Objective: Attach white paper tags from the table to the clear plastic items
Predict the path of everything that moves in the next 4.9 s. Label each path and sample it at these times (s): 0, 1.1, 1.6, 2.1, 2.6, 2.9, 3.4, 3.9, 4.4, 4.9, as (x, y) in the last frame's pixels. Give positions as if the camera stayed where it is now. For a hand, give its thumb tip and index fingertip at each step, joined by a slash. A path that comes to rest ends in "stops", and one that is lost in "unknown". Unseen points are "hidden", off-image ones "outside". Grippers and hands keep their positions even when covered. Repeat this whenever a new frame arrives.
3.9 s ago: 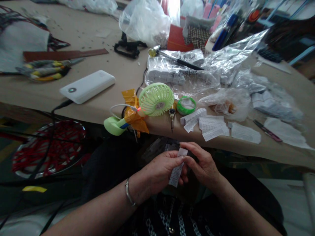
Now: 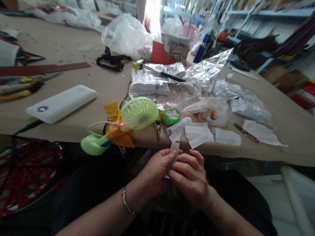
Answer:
white paper tag bundle: (172, 158) (178, 171) (178, 173) (178, 175) (178, 177) (178, 174) (174, 174) (177, 180) (177, 182) (173, 181)
left hand: (179, 152)/(181, 154) (184, 163)/(186, 163) (188, 166)/(189, 166) (185, 164)/(186, 167) (185, 165)/(187, 169) (187, 168)/(188, 169) (182, 165)/(183, 166) (183, 167)/(186, 174) (184, 170)/(186, 181) (180, 168)/(183, 177)
right hand: (175, 174)/(170, 175) (181, 179)/(176, 181) (181, 182)/(176, 184) (215, 153)/(221, 139) (231, 149)/(228, 145) (185, 178)/(180, 180) (177, 182)/(172, 184) (187, 172)/(184, 155) (183, 172)/(178, 160) (182, 171)/(178, 158)

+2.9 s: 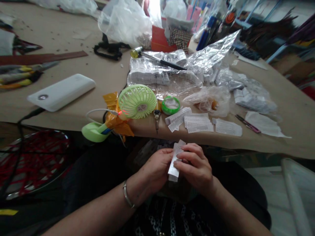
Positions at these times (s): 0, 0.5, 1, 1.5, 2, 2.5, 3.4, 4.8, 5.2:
white paper tag bundle: (175, 161) (171, 161) (174, 166) (174, 169) (170, 167) (164, 162) (155, 141) (155, 144) hidden
left hand: (184, 155)/(185, 156) (179, 153)/(180, 153) (180, 154)/(183, 161) (181, 157)/(183, 168) (178, 156)/(180, 163) (169, 154)/(174, 161) (152, 135)/(155, 141) (152, 140)/(155, 145) (154, 149)/(159, 147)
right hand: (182, 164)/(177, 166) (174, 168)/(169, 170) (184, 159)/(182, 144) (180, 159)/(176, 148) (179, 158)/(175, 146) (170, 150)/(171, 153) (156, 136)/(157, 136) (166, 149)/(163, 146) (173, 134)/(173, 128)

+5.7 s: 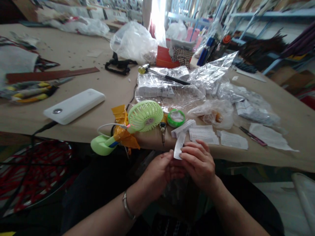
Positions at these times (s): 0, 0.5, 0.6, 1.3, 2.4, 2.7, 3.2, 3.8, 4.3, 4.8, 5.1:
white paper tag bundle: (179, 146) (178, 169) (178, 171) (182, 173) (184, 180) (183, 179) (180, 179) (177, 178) (181, 187) (180, 186) (178, 183)
left hand: (176, 153)/(182, 159) (185, 158)/(187, 158) (184, 160)/(186, 160) (188, 163)/(191, 163) (190, 166)/(192, 171) (189, 166)/(191, 171) (190, 168)/(190, 169) (185, 167)/(186, 170) (190, 173)/(192, 185) (190, 174)/(190, 185) (186, 169)/(187, 178)
right hand: (183, 158)/(180, 158) (201, 152)/(199, 143) (202, 149)/(199, 143) (188, 181)/(184, 183) (224, 153)/(227, 142) (231, 152)/(227, 147) (188, 187)/(182, 189) (182, 190)/(177, 186) (189, 180)/(180, 166) (184, 177)/(179, 165) (187, 173)/(183, 160)

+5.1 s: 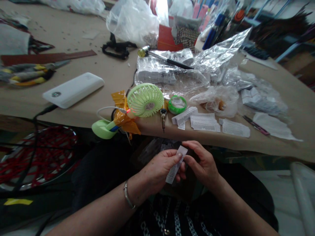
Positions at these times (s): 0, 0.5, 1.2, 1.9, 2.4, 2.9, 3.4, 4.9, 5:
white paper tag bundle: (176, 165) (173, 162) (167, 149) (161, 137) (161, 137) (162, 146) hidden hidden hidden
left hand: (185, 153)/(185, 162) (180, 150)/(183, 158) (171, 149)/(173, 159) (160, 133)/(162, 140) (159, 133)/(162, 138) (161, 140)/(164, 144) (160, 150)/(164, 147) (183, 136)/(186, 140) (185, 137)/(187, 140)
right hand: (186, 157)/(183, 145) (182, 150)/(180, 150) (171, 146)/(172, 149) (164, 133)/(164, 136) (165, 133)/(165, 135) (168, 142)/(167, 143) (179, 110)/(177, 102) (184, 157)/(179, 159) (184, 159)/(180, 161)

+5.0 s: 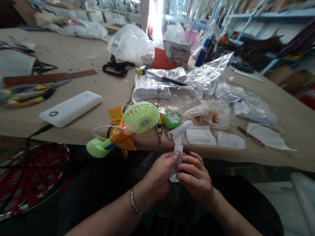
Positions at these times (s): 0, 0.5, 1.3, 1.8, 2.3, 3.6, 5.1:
white paper tag: (176, 163) (199, 117) (184, 129) stops
white paper tag bundle: hidden hidden hidden (177, 158) (177, 176) (179, 178) (174, 176)
left hand: (182, 153)/(184, 156) (175, 159)/(185, 168) (171, 166)/(178, 174) (174, 159)/(183, 164) (179, 165)/(182, 166) (188, 169)/(187, 170) (181, 168)/(180, 171)
right hand: (182, 176)/(177, 179) (204, 121)/(203, 120) (182, 137)/(182, 138) (183, 167)/(179, 169) (196, 155)/(194, 146) (183, 187)/(180, 192) (177, 189)/(173, 191)

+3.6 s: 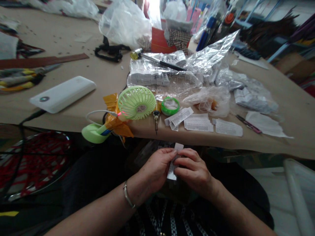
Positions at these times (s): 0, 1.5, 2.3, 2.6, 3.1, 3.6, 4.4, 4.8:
white paper tag bundle: (175, 162) (170, 160) (169, 161) (168, 163) (168, 169) (165, 167) (157, 144) (155, 140)
left hand: (183, 153)/(183, 155) (177, 153)/(176, 155) (177, 154)/(177, 157) (173, 152)/(177, 155) (176, 157)/(178, 164) (172, 156)/(175, 163) (158, 146)/(162, 148) (154, 137)/(158, 142)
right hand: (178, 170)/(175, 174) (173, 171)/(169, 173) (171, 174)/(166, 176) (180, 164)/(178, 154) (173, 152)/(175, 154) (173, 154)/(170, 143) (160, 141)/(161, 144) (157, 136)/(158, 140)

